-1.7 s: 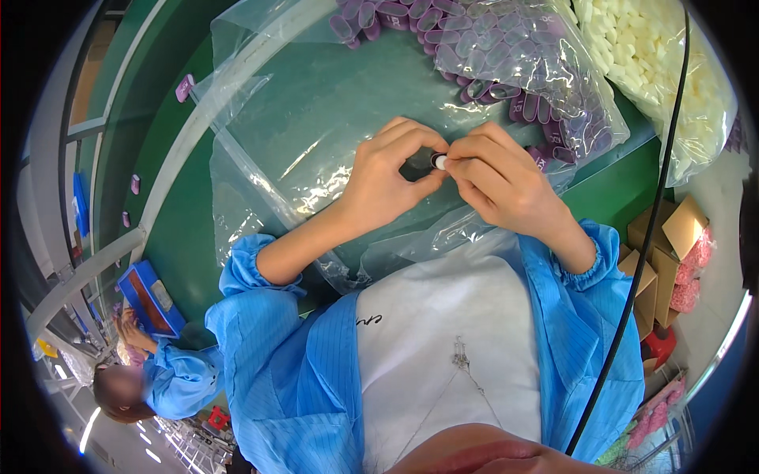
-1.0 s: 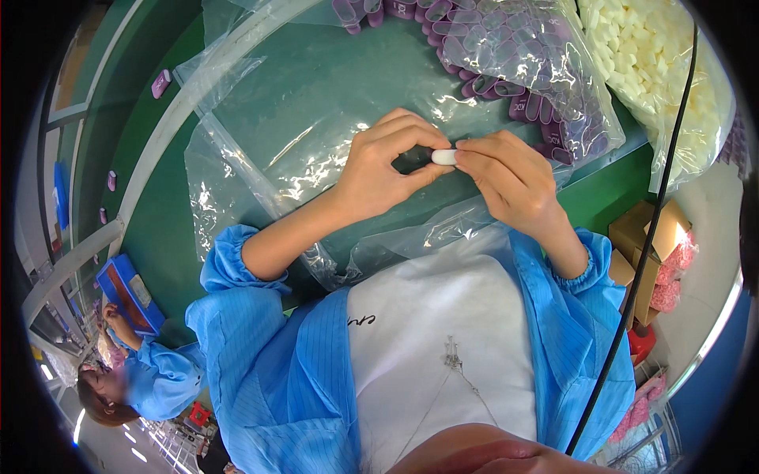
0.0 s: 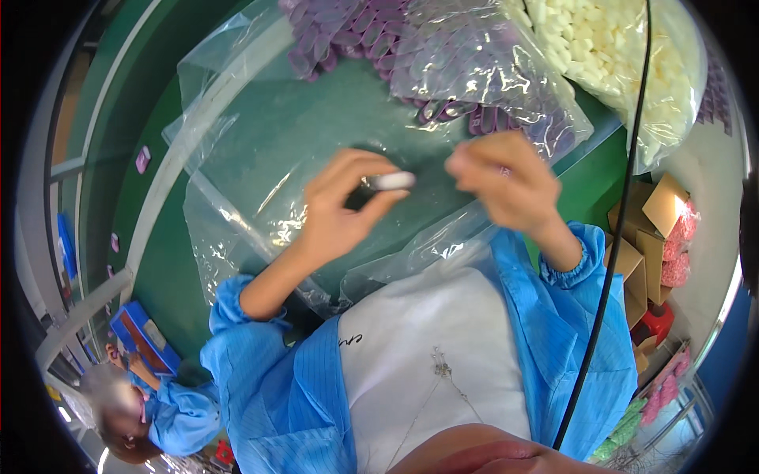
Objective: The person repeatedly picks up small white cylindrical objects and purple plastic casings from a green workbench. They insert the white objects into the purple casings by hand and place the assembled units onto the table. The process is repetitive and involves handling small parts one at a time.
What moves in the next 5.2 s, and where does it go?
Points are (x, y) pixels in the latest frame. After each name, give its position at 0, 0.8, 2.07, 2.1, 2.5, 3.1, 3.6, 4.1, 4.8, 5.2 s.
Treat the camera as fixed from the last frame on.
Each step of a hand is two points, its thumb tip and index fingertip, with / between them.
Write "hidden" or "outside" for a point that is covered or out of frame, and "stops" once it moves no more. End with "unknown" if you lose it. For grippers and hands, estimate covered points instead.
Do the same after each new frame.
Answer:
purple plastic casing: (389, 184) hidden (136, 165) stops
purple plastic casing: hidden hidden (419, 170) (420, 170) (427, 172) (432, 170) (435, 172) (436, 174) (235, 123) (158, 115)
left hand: (389, 180)/(383, 162) (168, 89)/(166, 73) (426, 178)/(426, 158) (427, 178)/(427, 158) (428, 180)/(428, 160) (431, 184)/(433, 161) (432, 184)/(435, 161) (421, 178)/(424, 157) (172, 80)/(173, 67) (335, 62)/(304, 36)
right hand: (468, 171)/(461, 156) (585, 72)/(592, 65) (441, 179)/(436, 163) (441, 179)/(436, 164) (453, 179)/(446, 163) (445, 177)/(452, 167) (447, 185)/(450, 169) (468, 173)/(476, 157) (562, 54)/(569, 55) (563, 61)/(564, 54)

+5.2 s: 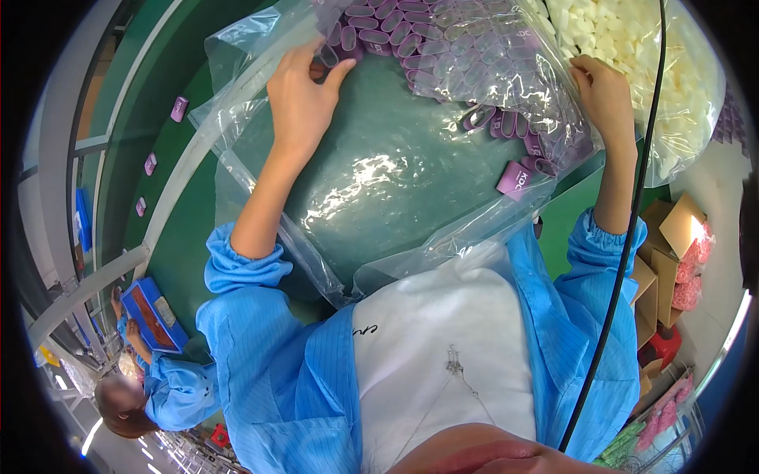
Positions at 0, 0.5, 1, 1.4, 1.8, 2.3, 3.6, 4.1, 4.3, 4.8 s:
purple plastic casing: (326, 56) (423, 146) (427, 161) (427, 163) (426, 162) (421, 163) (196, 104) stops
left hand: (349, 68)/(320, 42) (421, 161)/(424, 129) (428, 170)/(428, 150) (427, 171)/(428, 152) (429, 171)/(429, 150) (427, 172)/(428, 153) (301, 77)/(290, 59) (469, 142)/(470, 124) (464, 149)/(466, 129) (464, 150)/(466, 131)
right hand: (573, 68)/(574, 61) (584, 59)/(589, 53) (449, 175)/(438, 158) (454, 174)/(440, 155) (454, 169)/(440, 153) (451, 180)/(432, 158) (578, 57)/(589, 54) (496, 140)/(491, 125) (489, 144)/(485, 133) (502, 157)/(489, 139)

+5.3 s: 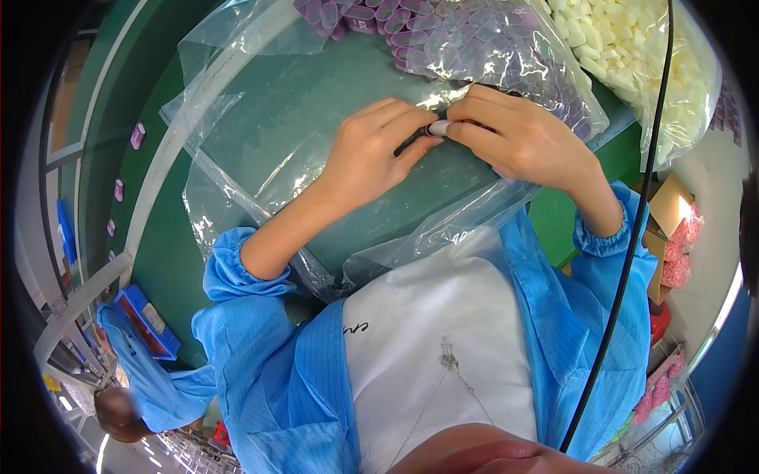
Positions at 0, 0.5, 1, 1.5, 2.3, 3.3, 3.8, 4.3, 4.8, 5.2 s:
purple plastic casing: (432, 129) (397, 126) (386, 139) (380, 146) (281, 78) (353, 145) (355, 145) (356, 143) (370, 141) (272, 63)
white plastic insert: (440, 128) (429, 125) (422, 147) (408, 159) (370, 86) (386, 139) (392, 140) (390, 138) (389, 142) (265, 69)
left hand: (431, 140)/(432, 120) (413, 129)/(418, 109) (400, 131)/(415, 117) (398, 137)/(409, 126) (303, 69)/(287, 45) (395, 153)/(391, 129) (393, 153)/(392, 130) (394, 150)/(390, 128) (392, 153)/(391, 131) (258, 80)/(255, 60)
right hand: (472, 145)/(461, 127) (453, 140)/(442, 124) (432, 149)/(429, 138) (422, 158)/(422, 151) (373, 96)/(386, 89) (405, 148)/(396, 139) (418, 150)/(403, 135) (412, 155)/(397, 137) (412, 159)/(395, 136) (558, 82)/(556, 64)

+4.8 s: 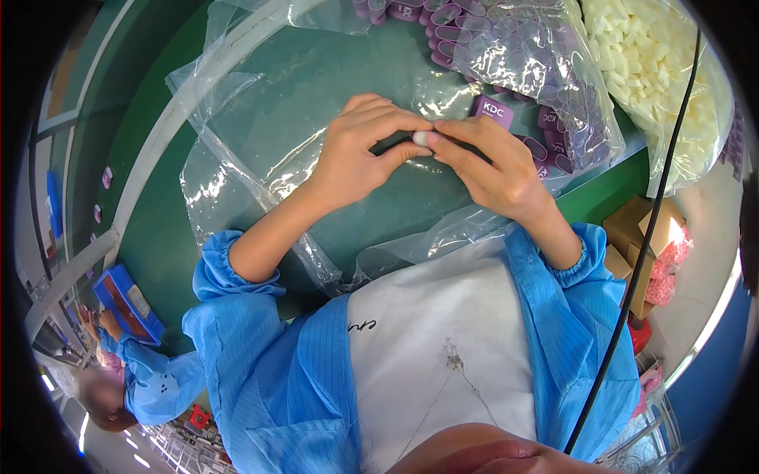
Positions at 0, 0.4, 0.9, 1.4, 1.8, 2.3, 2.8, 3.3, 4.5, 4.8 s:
purple plastic casing: (423, 139) (322, 36) (176, 52) (205, 33) stops
white plastic insert: (422, 139) (300, 43) hidden hidden hidden hidden hidden hidden hidden hidden
purple plastic casing: (493, 114) (493, 114) (493, 114) (514, 115) (463, 139) (464, 138) (471, 142) (473, 143) (172, 57) (171, 62)
white plastic insert: hidden hidden hidden (575, 98) (476, 136) (470, 136) (473, 142) (477, 144) hidden hidden
left hand: (422, 150)/(425, 127) (291, 53)/(290, 32) (174, 34)/(173, 23) (501, 119)/(485, 109) (455, 148)/(465, 125) (464, 152)/(473, 131) (471, 156)/(476, 136) (475, 159)/(477, 137) (175, 55)/(167, 37) (195, 18)/(193, 11)
right hand: (444, 160)/(434, 135) (596, 107)/(598, 91) (609, 64)/(617, 67) (556, 104)/(563, 89) (487, 145)/(494, 129) (483, 147)/(489, 140) (483, 155)/(486, 138) (494, 158)/(494, 138) (612, 59)/(615, 52) (605, 59)/(614, 56)

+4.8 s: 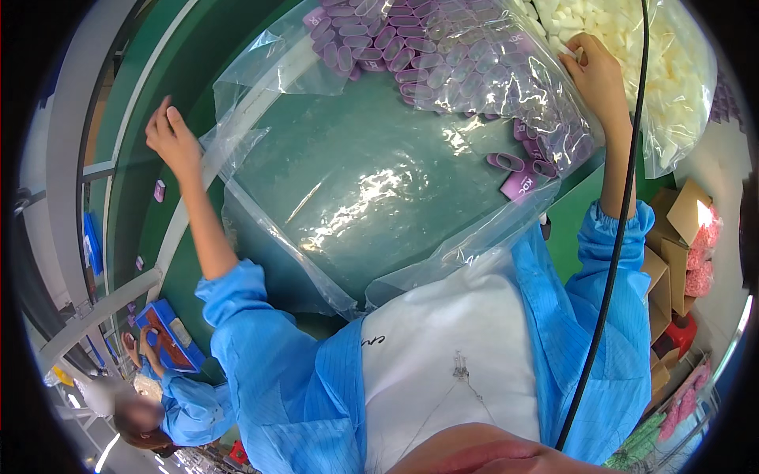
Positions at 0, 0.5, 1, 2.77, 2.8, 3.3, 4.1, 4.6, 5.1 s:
purple plastic casing: (163, 166) (150, 241) stops
purple plastic casing: hidden (332, 60) (411, 178) (278, 130) (234, 125) (207, 149) (167, 193) stops
white plastic insert: hidden (482, 112) (422, 178) (262, 121) (224, 117) hidden hidden hidden hidden
purple plastic casing: hidden hidden hidden hidden hidden hidden (416, 175) (397, 178) (398, 180)
left hand: (179, 110)/(176, 101) (356, 64)/(328, 61) (425, 188)/(421, 167) (288, 138)/(282, 119) (235, 129)/(228, 109) (183, 118)/(176, 107) (430, 183)/(414, 139) stops
right hand: (561, 52)/(570, 44) (479, 127)/(496, 112) (440, 184)/(430, 173) (534, 110)/(530, 91) (558, 85)/(558, 70) (556, 45)/(563, 41) (453, 175)/(445, 165) (436, 184)/(428, 172) (439, 188)/(432, 175)

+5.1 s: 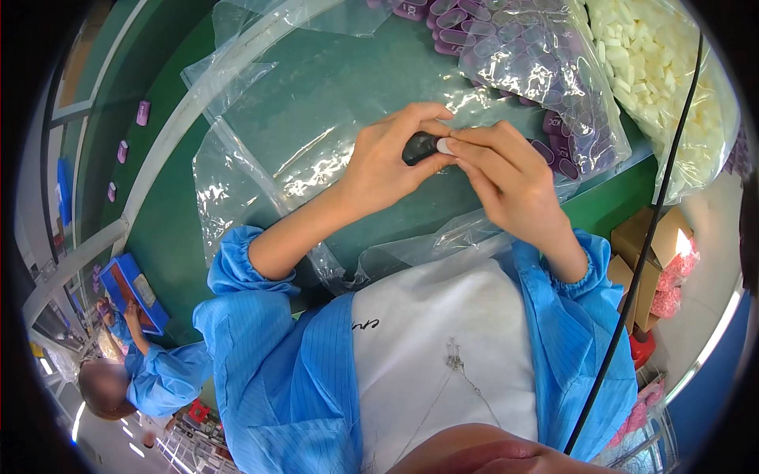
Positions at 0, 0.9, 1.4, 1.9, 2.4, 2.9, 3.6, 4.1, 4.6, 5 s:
purple plastic casing: (442, 146) (454, 150) (432, 119) (156, 85) (163, 94) stops
white plastic insert: (445, 146) (447, 148) (390, 122) hidden hidden hidden hidden hidden hidden hidden
purple plastic casing: (535, 149) (535, 149) (535, 149) (535, 149) (547, 149) (463, 147) (468, 153) (470, 155) (470, 153) (474, 159)
white plastic insert: hidden hidden hidden hidden (586, 120) (475, 150) (472, 151) (473, 153) (473, 151) (477, 157)
left hand: (449, 157)/(447, 111) (444, 162)/(438, 153) (385, 122)/(369, 101) (157, 80)/(164, 63) (535, 168)/(552, 135) (466, 158)/(472, 140) (463, 158)/(471, 138) (466, 159)/(471, 145) (465, 162)/(469, 147) (464, 169)/(468, 155)
right hand: (461, 163)/(460, 148) (471, 171)/(462, 146) (525, 134)/(533, 117) (619, 76)/(621, 67) (585, 134)/(591, 120) (491, 169)/(488, 151) (494, 165)/(492, 149) (482, 159)/(490, 150) (480, 167)/(487, 153) (485, 176)/(491, 161)

